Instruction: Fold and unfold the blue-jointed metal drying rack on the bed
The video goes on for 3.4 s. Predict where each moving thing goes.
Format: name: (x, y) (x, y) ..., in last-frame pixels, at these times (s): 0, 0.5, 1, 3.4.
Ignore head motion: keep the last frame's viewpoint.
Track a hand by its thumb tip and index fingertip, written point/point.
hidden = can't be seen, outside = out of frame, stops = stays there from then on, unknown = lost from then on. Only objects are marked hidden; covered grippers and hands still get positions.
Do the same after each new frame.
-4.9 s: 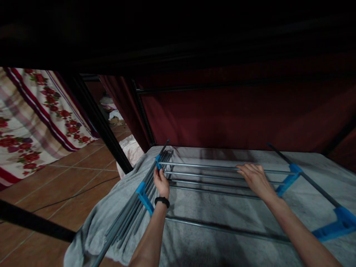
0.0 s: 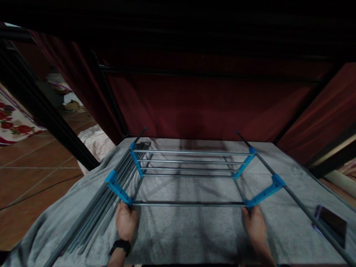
right hand: (244, 208)/(247, 207) (248, 210)/(249, 207) (216, 183)/(211, 177) unknown

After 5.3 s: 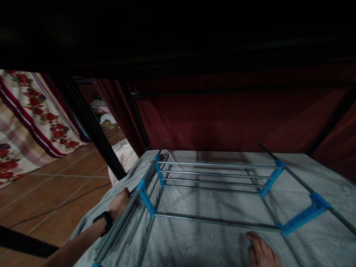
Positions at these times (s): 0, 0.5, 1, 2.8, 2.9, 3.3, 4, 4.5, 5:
gray metal rod: hidden (139, 121) (217, 152) (230, 206) (228, 204) (227, 204) (214, 196) (207, 191) (212, 190)

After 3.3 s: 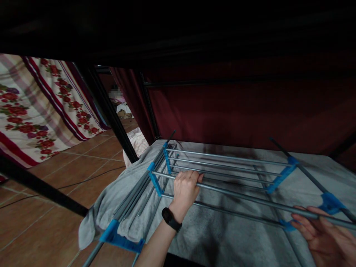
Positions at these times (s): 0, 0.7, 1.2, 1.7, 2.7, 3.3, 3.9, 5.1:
metal rack with blue joints: (218, 194) (218, 194) (218, 194) (218, 194) (219, 186) (218, 186) (222, 185) (222, 184)
gray metal rod: (229, 193) (215, 182) (211, 179) (215, 179) (215, 180) (215, 180) (221, 180) (222, 185)
left hand: (200, 175)/(197, 182) (232, 188)/(242, 179) (319, 202)/(319, 198) (317, 201)/(312, 201) (311, 202)/(307, 206) (311, 202)/(308, 207) (320, 192)/(350, 202) (324, 197)/(331, 206)
right hand: (318, 220)/(313, 217) (301, 198)/(294, 196) (290, 194)/(281, 187) (287, 206)/(282, 213) (313, 210)/(316, 196) (310, 211)/(312, 198) (342, 241)/(328, 217) outside/(348, 235)

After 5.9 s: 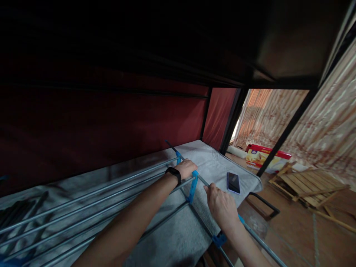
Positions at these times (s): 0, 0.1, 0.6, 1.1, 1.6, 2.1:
metal rack with blue joints: (132, 219) (133, 218) (134, 219) (124, 230) (120, 234) (120, 234)
gray metal rod: hidden hidden hidden (108, 233) (123, 224) (123, 224)
left hand: (191, 173)/(192, 175) (192, 173)/(193, 176) (194, 173)/(195, 176) (193, 170)/(200, 169) (131, 176)/(143, 166) outside
right hand: (208, 189)/(211, 191) (208, 188)/(211, 192) (207, 185)/(209, 196) (206, 187)/(211, 193) (171, 188)/(170, 178) (96, 199)/(98, 196)

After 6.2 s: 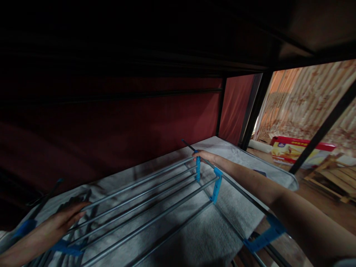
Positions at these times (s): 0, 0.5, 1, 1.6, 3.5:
right hand: (192, 158)/(196, 159) (191, 153)/(192, 157) (192, 149)/(192, 156) stops

